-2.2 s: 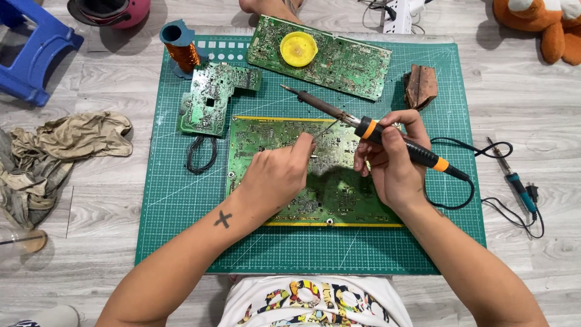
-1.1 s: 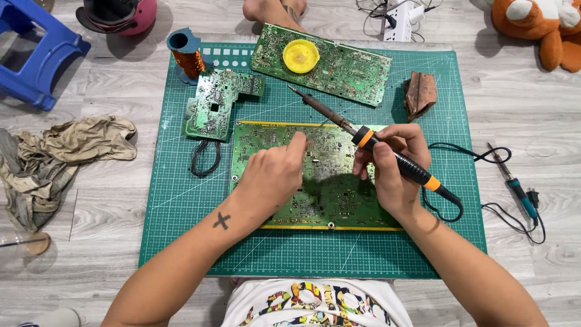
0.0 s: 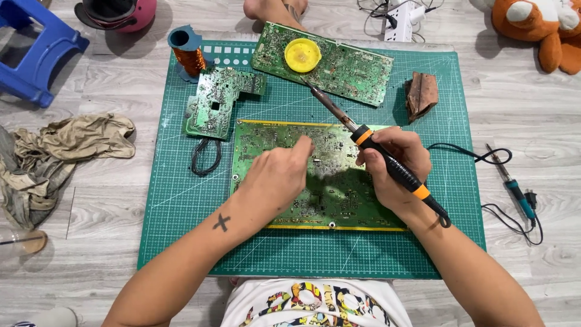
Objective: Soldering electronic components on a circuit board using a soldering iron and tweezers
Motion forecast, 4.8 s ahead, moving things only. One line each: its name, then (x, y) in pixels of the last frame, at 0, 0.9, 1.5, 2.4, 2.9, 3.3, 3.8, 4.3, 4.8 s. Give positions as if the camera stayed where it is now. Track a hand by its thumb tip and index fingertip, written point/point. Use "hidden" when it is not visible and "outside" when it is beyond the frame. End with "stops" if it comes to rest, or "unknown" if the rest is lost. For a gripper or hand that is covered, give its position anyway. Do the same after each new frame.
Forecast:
black and orange soldering iron: (364, 137) (371, 135) (371, 135) (382, 126) (382, 128) (379, 131) (432, 111) (407, 125) (400, 128)
metal tweezers: (316, 138) (311, 136) (272, 103) (279, 109) (274, 102) (283, 111) (293, 138) (307, 155) (300, 158)
left hand: (293, 150)/(304, 147) (308, 138)/(302, 145) (270, 104)/(267, 119) (278, 113)/(271, 123) (273, 105)/(270, 116) (275, 118)/(268, 122) (292, 137)/(285, 128) (295, 156)/(292, 152) (284, 159)/(284, 154)
right hand: (369, 146)/(377, 139) (390, 136)/(389, 127) (390, 140)/(388, 130) (410, 126)/(394, 118) (405, 128)/(393, 119) (390, 129)/(386, 126) (458, 87)/(447, 103) (427, 93)/(417, 116) (422, 96)/(410, 115)

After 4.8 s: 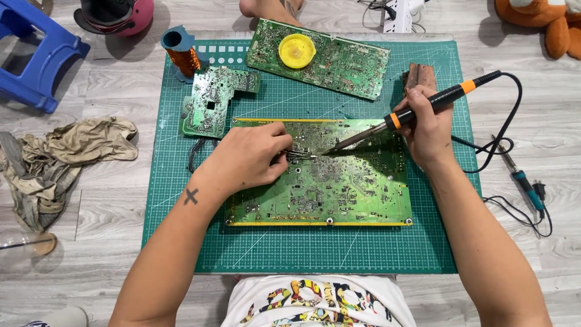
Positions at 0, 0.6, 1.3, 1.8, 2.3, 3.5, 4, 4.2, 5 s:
black and orange soldering iron: (396, 121) (394, 121) (393, 121) (396, 119) (403, 114) (400, 114) (402, 117) (404, 117) (416, 118)
metal tweezers: (295, 153) (295, 148) (294, 149) (301, 138) (304, 137) (309, 144) (306, 153) stops
left hand: (280, 154)/(280, 150) (278, 149)/(278, 147) (281, 147)/(281, 145) (279, 132)/(292, 132) (282, 132)/(294, 131) (296, 143)/(294, 140) (300, 151)/(290, 148) (298, 150)/(292, 148) (289, 154)/(291, 146)
right hand: (416, 87)/(406, 108) (412, 90)/(409, 110) (411, 91)/(406, 111) (415, 88)/(405, 110) (422, 86)/(410, 105) (415, 86)/(405, 106) (420, 90)/(410, 109) (420, 89)/(411, 108) (434, 85)/(431, 102)

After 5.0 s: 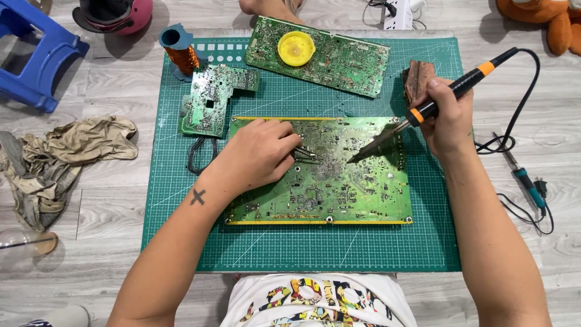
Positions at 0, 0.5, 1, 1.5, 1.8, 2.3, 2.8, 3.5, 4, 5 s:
black and orange soldering iron: (417, 115) (385, 138) (384, 141) (383, 141) (384, 147) (379, 151) (384, 145) stops
metal tweezers: (304, 151) (299, 175) (298, 174) (297, 177) (296, 176) (298, 186) (297, 181) (301, 181) (305, 174) (301, 180)
left hand: (289, 152)/(290, 144) (292, 168)/(282, 162) (289, 173)/(284, 163) (286, 171)/(281, 166) (289, 174)/(281, 168) (293, 172)/(278, 168) (297, 174)/(281, 170) (297, 173)/(285, 166) (294, 178)/(288, 167) (293, 176)/(285, 170)
right hand: (434, 83)/(431, 99) (394, 111)/(388, 126) (392, 116)/(387, 131) (390, 118)/(382, 131) (388, 121)/(385, 136) (380, 127)/(381, 141) (386, 119)/(393, 133) (384, 125)/(391, 138) stops

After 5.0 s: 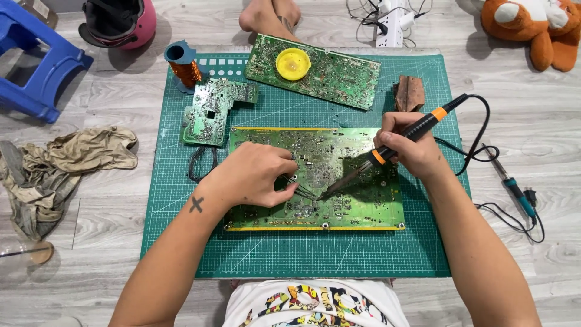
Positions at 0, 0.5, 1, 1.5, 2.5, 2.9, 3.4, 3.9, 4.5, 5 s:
black and orange soldering iron: (379, 156) (382, 154) (379, 155) (378, 154) (369, 157) (366, 159) (366, 159) (368, 158) (362, 162) (367, 163)
metal tweezers: (300, 188) (298, 185) (298, 184) (294, 180) (283, 180) (277, 181) stops
left hand: (291, 184)/(283, 178) (288, 183)/(283, 179) (286, 183)/(282, 177) (279, 179)/(284, 172) (276, 181)/(275, 173) (272, 179)/(271, 177) (271, 180)/(270, 177) (269, 180)/(268, 177) stops
right hand: (380, 134)/(386, 146) (384, 132)/(390, 144) (382, 130)/(389, 144) (380, 129)/(386, 142) (373, 139)/(373, 147) (372, 140)/(367, 148) (373, 140)/(367, 148) (374, 142)/(370, 147) (368, 147)/(364, 151) (375, 144)/(365, 153)

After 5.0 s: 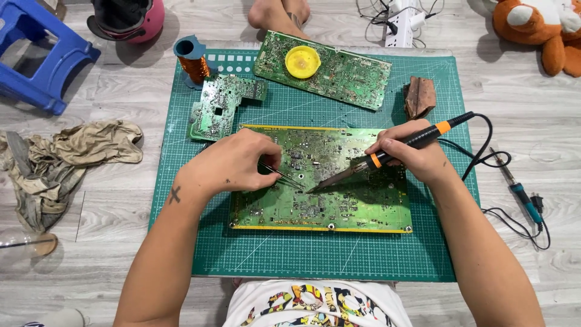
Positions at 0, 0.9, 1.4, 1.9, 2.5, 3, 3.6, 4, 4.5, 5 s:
metal tweezers: (284, 177) (283, 175) (283, 176) (284, 177) (284, 177) (284, 175) (286, 174) (286, 177) (288, 178) (294, 193)
left hand: (274, 173)/(272, 171) (273, 171)/(271, 170) (275, 172)/(272, 171) (274, 174)/(273, 172) (274, 178)/(276, 175) (281, 179)/(286, 169) (279, 178)/(281, 171) (281, 176)/(278, 173) (283, 178)/(281, 174) (291, 193)/(291, 188)
right hand: (385, 142)/(375, 151) (367, 178)/(364, 156) (371, 176)/(369, 157) (370, 175)/(369, 157) (372, 165)/(371, 153) stops

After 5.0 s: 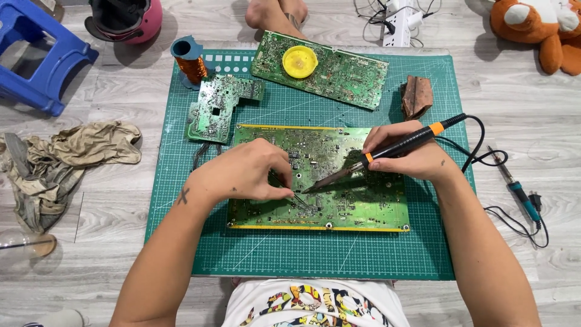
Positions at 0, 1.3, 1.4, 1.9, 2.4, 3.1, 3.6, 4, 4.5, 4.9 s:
black and orange soldering iron: (370, 159) (384, 157) (385, 157) (386, 157) (386, 157) (387, 154) (387, 153) (385, 151) (384, 151) (393, 152)
metal tweezers: (292, 193) (298, 178) stops
left hand: (289, 193)/(289, 188) (290, 175)/(283, 173) (290, 175)/(284, 172) (294, 175)/(288, 173) (291, 173)/(285, 173) stops
right hand: (367, 167)/(368, 154) (379, 156)/(381, 153) (380, 154)/(381, 153) (382, 153)/(381, 151) (381, 152)/(380, 150) (383, 148)/(383, 147) (381, 149)/(380, 146) (381, 151)/(383, 147) (380, 151)/(381, 146) (388, 147)/(390, 147)

